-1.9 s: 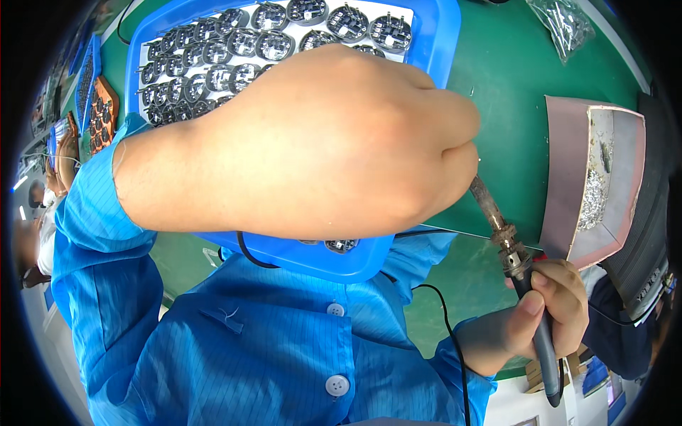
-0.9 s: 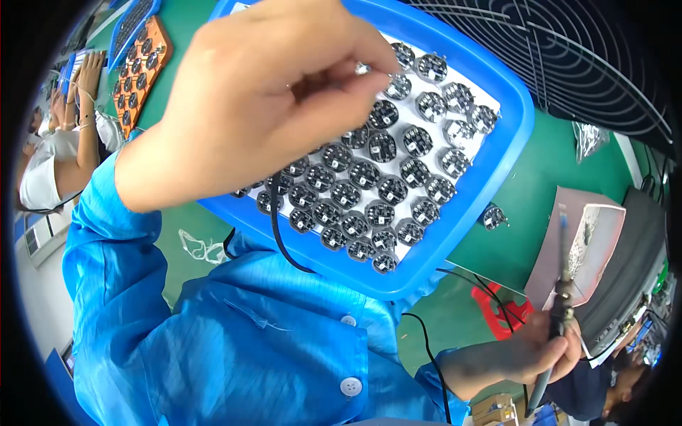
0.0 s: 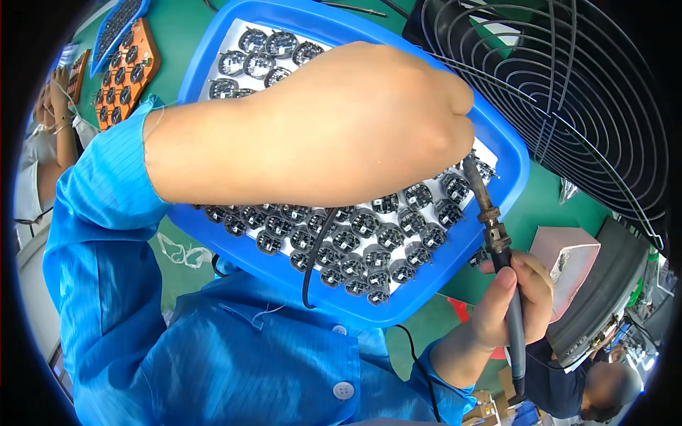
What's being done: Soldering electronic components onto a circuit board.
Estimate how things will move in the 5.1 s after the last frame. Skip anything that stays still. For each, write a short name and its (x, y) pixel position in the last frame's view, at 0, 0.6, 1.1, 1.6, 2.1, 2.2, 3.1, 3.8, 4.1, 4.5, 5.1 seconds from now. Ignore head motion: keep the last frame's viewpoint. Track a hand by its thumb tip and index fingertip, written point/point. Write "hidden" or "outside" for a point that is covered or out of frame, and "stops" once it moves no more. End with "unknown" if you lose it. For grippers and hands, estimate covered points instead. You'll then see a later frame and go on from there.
soldering iron: (500, 250) (502, 245) (505, 246) (490, 257) (491, 253) (492, 247) (496, 243) (543, 285) (554, 344) (551, 339) (486, 277)
left hand: (411, 143)/(437, 134) (408, 149)/(429, 132) (408, 159)/(424, 141) (363, 160)/(399, 145) (368, 170)/(405, 147) (369, 172)/(404, 148) (364, 170)/(399, 145) (395, 128)/(432, 114) (415, 169)/(446, 151) (412, 179)/(426, 173) (375, 163)/(392, 156)
right hand: (504, 267)/(517, 262) (505, 260)/(519, 253) (509, 261)/(521, 254) (497, 275)/(510, 264) (493, 267)/(510, 256) (496, 264)/(511, 254) (504, 258)/(517, 245) (556, 322)/(564, 293) (553, 363)/(551, 355) (550, 368)/(550, 354) (489, 298)/(506, 287)

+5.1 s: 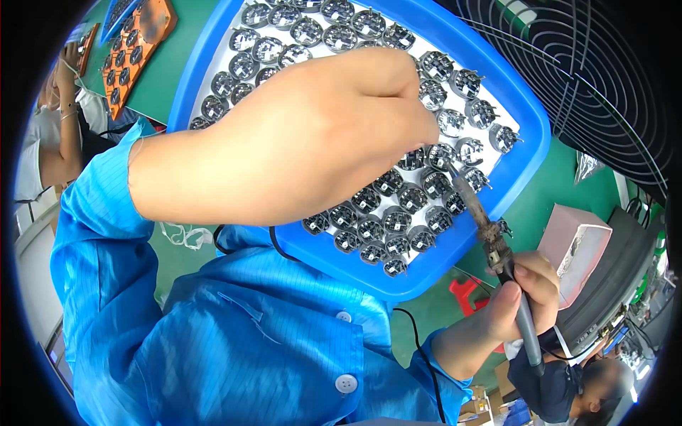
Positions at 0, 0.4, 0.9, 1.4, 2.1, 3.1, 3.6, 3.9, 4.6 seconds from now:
soldering iron: (502, 263) (498, 248) (505, 241) (508, 240) (476, 282) (471, 280) (472, 282) (553, 329) (542, 278)
left hand: (397, 142)/(417, 135) (386, 147)/(409, 135) (376, 155)/(409, 141) (375, 166)/(411, 149) (376, 178)/(415, 168) (371, 190)/(415, 168) (376, 171)/(415, 160) (376, 143)/(415, 143) (408, 142)/(452, 135)
right hand: (505, 286)/(520, 273) (498, 264)/(517, 254) (505, 258)/(521, 245) (515, 256)/(526, 241) (475, 309)/(494, 293) (469, 299)/(487, 284) (475, 303)/(492, 289) (544, 361)/(560, 352) (549, 315)/(561, 293)

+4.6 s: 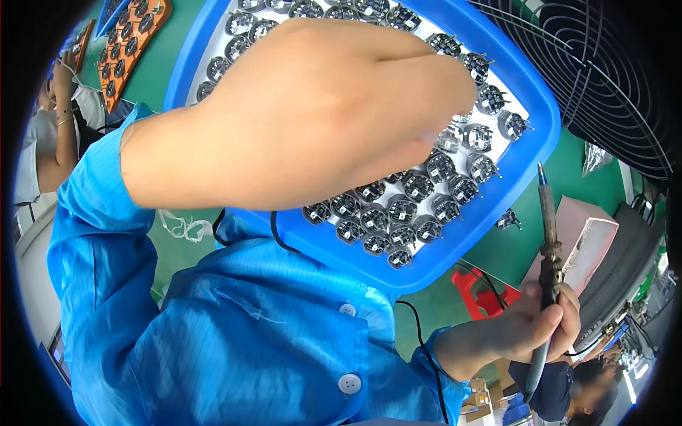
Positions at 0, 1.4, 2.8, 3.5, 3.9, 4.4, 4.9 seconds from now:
soldering iron: (551, 277) (546, 271) (544, 222) (550, 238) (528, 244) (525, 247) (520, 242)
left hand: (405, 127)/(453, 118) (543, 152)/(557, 123) (477, 131)/(503, 124) (469, 116)/(501, 118) (454, 137)/(479, 138) (452, 130)/(474, 129) (448, 125)/(475, 126)
right hand: (557, 317)/(570, 293) (552, 307)/(562, 288) (548, 243)/(557, 239) (557, 263)/(564, 250) (530, 268)/(542, 258) (528, 265)/(541, 255) (518, 262)/(533, 255)

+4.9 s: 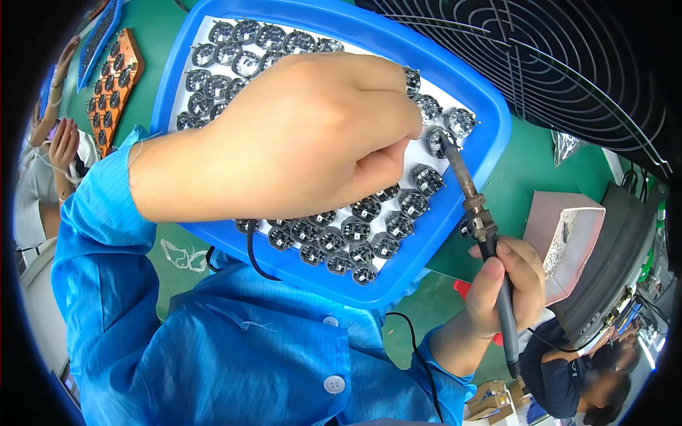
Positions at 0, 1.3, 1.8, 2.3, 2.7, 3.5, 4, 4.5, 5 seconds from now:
soldering iron: (486, 236) (473, 265) (472, 267) (470, 271) (481, 282) (463, 283) (462, 281) (466, 282) (547, 316)
left hand: (382, 135)/(403, 130) (382, 159)/(399, 156) (389, 172)/(403, 165) (389, 173)/(404, 166) (373, 168)/(398, 163) (363, 186)/(391, 182) (364, 187)/(385, 182) (358, 193)/(378, 188) (345, 187)/(379, 186)
right hand: (485, 257)/(503, 248) (476, 285)/(491, 276) (473, 285)/(488, 278) (476, 287)/(490, 275) (481, 309)/(498, 292) (465, 298)/(483, 287) (463, 299)/(483, 287) (468, 297)/(488, 285) (543, 345)/(545, 332)

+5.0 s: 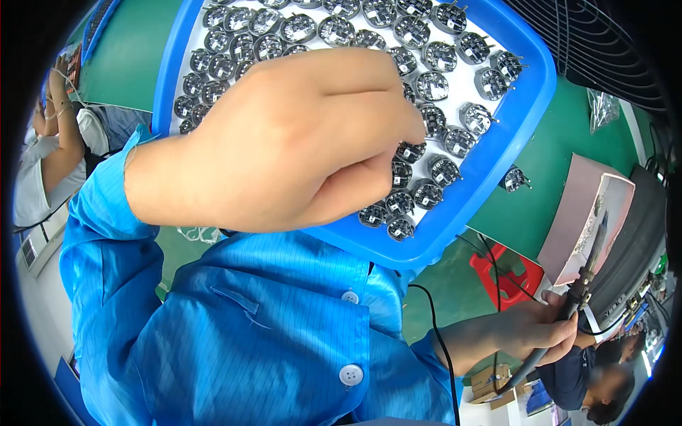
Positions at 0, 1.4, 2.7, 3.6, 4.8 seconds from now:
soldering iron: (575, 296) (488, 261) (492, 252) (483, 267) (501, 268)
left hand: (368, 133)/(409, 129) (411, 162)/(433, 160) (417, 153)/(439, 146) (399, 179)/(418, 175) (392, 170)/(410, 171)
right hand: (570, 327)/(573, 313) (486, 279)/(504, 272) (494, 277)/(511, 260) (485, 288)/(502, 275) (512, 285)/(526, 275)

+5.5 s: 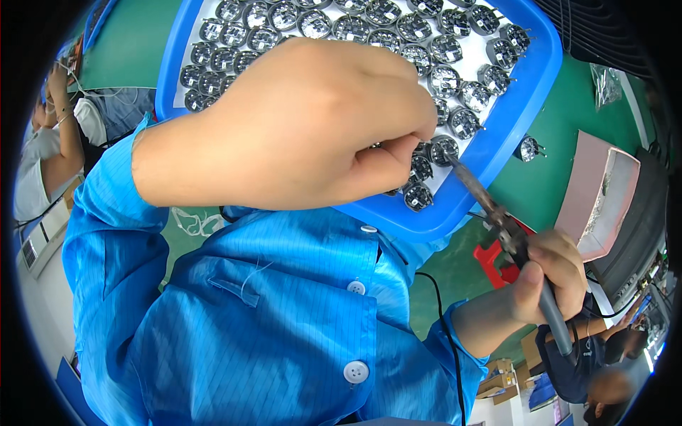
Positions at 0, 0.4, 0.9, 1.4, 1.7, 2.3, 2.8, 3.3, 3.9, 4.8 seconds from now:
soldering iron: (516, 243) (583, 290) (564, 289) (507, 267) (547, 261) (573, 184) (568, 211) (563, 219) (563, 219) (491, 193)
thin solder wire: hidden hidden (442, 93) (424, 108) (285, 187) (172, 113) (167, 109) (156, 111) stops
left hand: (393, 133)/(416, 132) (421, 139)/(438, 132) (421, 131)/(456, 111) (400, 108)/(424, 104) (261, 168)/(273, 167) (154, 145)/(162, 159) (138, 126)/(149, 125) (134, 97)/(136, 87) (174, 46)/(179, 33) (192, 35)/(196, 20)
right hand: (527, 268)/(539, 254) (583, 320)/(582, 305) (568, 322)/(566, 303) (516, 299)/(527, 276) (555, 304)/(557, 271) (596, 242)/(580, 190) (589, 257)/(578, 216) (585, 260)/(575, 220) (582, 261)/(572, 226) (490, 212)/(514, 210)

